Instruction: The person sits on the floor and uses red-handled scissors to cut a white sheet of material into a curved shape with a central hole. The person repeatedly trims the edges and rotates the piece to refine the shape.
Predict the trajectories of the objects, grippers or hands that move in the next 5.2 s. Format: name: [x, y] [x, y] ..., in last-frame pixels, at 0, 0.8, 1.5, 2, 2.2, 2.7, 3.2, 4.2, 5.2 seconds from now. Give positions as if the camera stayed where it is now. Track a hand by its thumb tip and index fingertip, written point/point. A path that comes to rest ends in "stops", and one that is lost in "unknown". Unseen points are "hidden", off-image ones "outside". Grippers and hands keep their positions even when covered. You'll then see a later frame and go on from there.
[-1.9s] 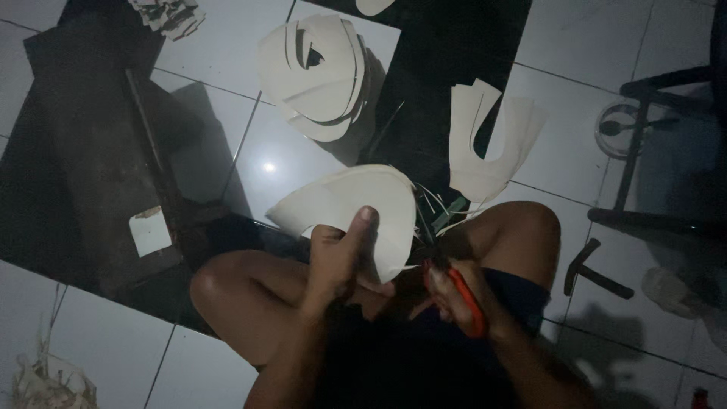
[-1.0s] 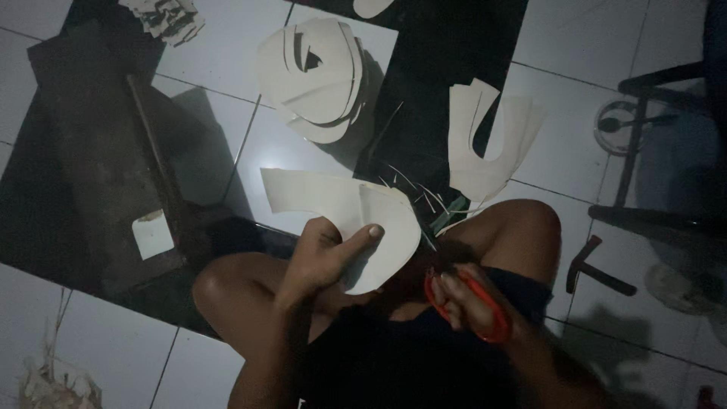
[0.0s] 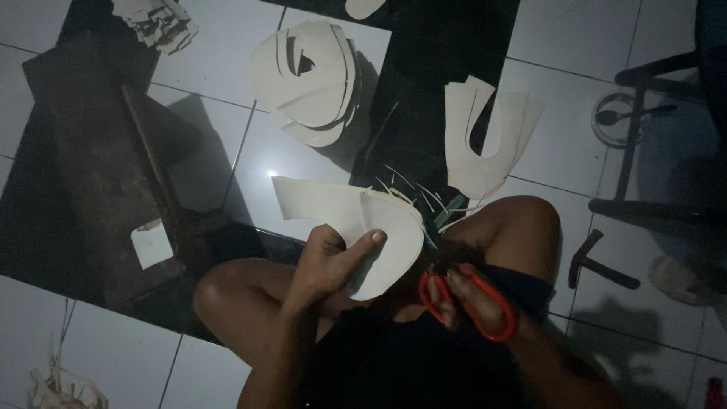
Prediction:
red-handled scissors: [445, 273] [448, 281] [452, 285] [450, 288] [446, 282] [448, 284] [440, 284] [440, 266] [446, 263]
white U-shaped sheet piece: [369, 218] [367, 225] [376, 233] [377, 231] [387, 235] [381, 230] [369, 223] [396, 236] [415, 279]
left hand: [378, 235]/[375, 238] [381, 246]/[376, 250] [393, 243]/[385, 248] [402, 243]/[396, 238] [409, 252]/[408, 248] [393, 239]/[378, 215] [391, 235]/[374, 199] [415, 244]/[395, 205] [426, 260]/[415, 224]
right hand: [448, 270]/[437, 297] [448, 279]/[444, 306] [432, 290]/[437, 299] [432, 298]/[439, 292] [431, 294]/[440, 288] [435, 296]/[437, 300] [429, 299]/[433, 297] [434, 277]/[432, 273] [438, 268]/[435, 252]

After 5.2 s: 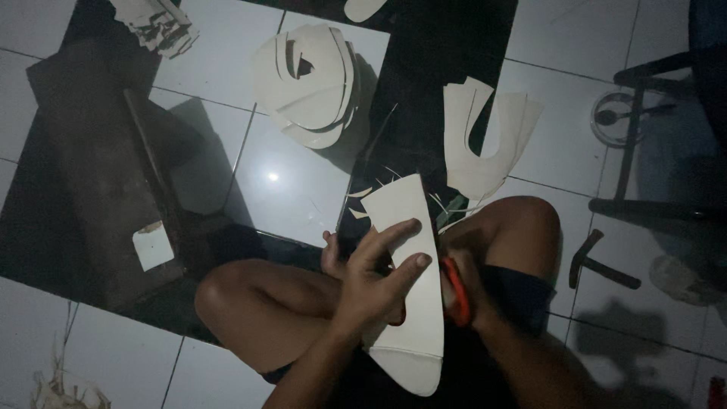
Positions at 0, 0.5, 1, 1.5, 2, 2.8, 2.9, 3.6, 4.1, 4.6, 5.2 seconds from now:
red-handled scissors: [446, 264] [463, 255] [494, 238] [474, 235] [457, 166] [471, 266] [476, 240] [443, 267] [439, 248] [440, 263] [443, 274]
white U-shaped sheet piece: [415, 278] [384, 232] [419, 241] [324, 36] [309, 81] stops
white U-shaped sheet piece: [483, 156] [483, 156] [483, 156] [483, 156] [483, 146] [452, 303] [445, 302] [340, 196] [340, 211] [318, 171] [326, 167]
left hand: [425, 260]/[414, 224] [397, 251]/[405, 234] [416, 287]/[408, 252] [317, 101]/[314, 47] [322, 142]/[313, 112] [400, 284]/[403, 273] [397, 302]/[400, 297] [373, 207]/[377, 191] [388, 211]/[390, 201] [374, 222]/[335, 180] [381, 228]/[343, 177]
right hand: [438, 269]/[435, 253] [447, 265]/[434, 266] [454, 257]/[458, 255] [448, 236]/[451, 230] [450, 173]/[466, 154] [446, 278]/[434, 254] [456, 254]/[455, 233] [420, 277]/[420, 285] [416, 253]/[412, 262] [423, 283]/[429, 284] [423, 289]/[430, 301]

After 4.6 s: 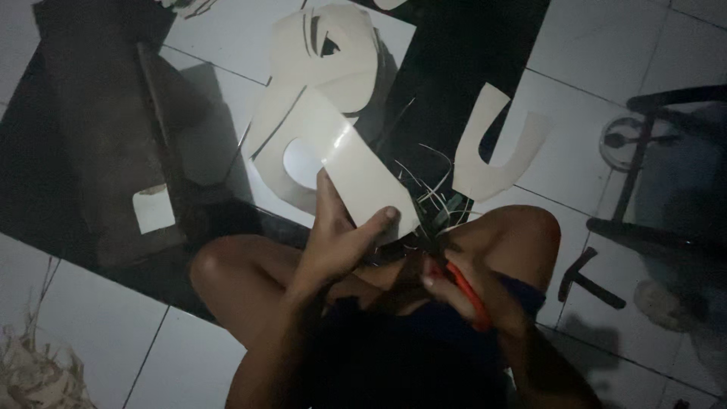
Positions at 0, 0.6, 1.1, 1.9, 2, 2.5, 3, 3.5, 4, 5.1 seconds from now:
white U-shaped sheet piece: [338, 153] [347, 150] [367, 161] [383, 184] [383, 188] [392, 194] [370, 192] [375, 201] [375, 197] [368, 207]
left hand: [386, 212]/[351, 165] [393, 219]/[359, 163] [408, 240]/[375, 172] [418, 230]/[383, 181] [409, 222]/[375, 189] [416, 229]/[401, 200] [389, 202]/[387, 206] [406, 219]/[403, 213] [390, 210]/[382, 223] [382, 226]/[374, 234]
right hand: [425, 279]/[429, 281] [422, 285]/[426, 298] [418, 276]/[422, 286] [426, 273]/[425, 267] [423, 275]/[422, 274] [421, 272]/[415, 274] [413, 277]/[411, 285] [421, 267]/[417, 276] [428, 277]/[431, 298] [436, 288]/[441, 307]

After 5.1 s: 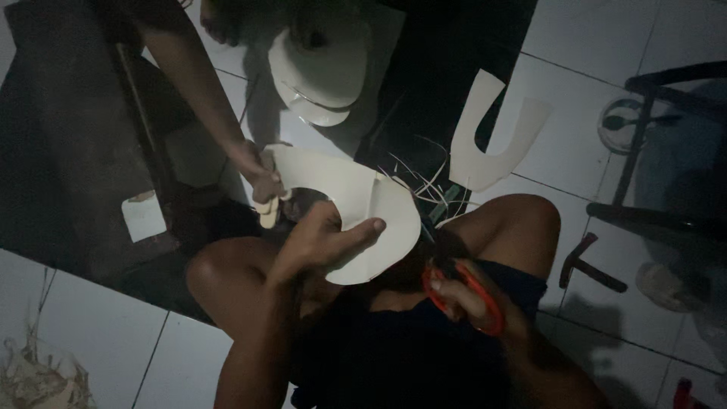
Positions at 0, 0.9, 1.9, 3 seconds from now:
white U-shaped sheet piece: [363, 204] [350, 181] [373, 185] [397, 217]
left hand: [379, 223]/[371, 230] [397, 219]/[379, 195] [401, 222]/[376, 177] [414, 232]/[403, 192]
right hand: [436, 282]/[443, 301] [423, 287]/[424, 291] [427, 279]/[427, 282] [433, 273]/[434, 278]

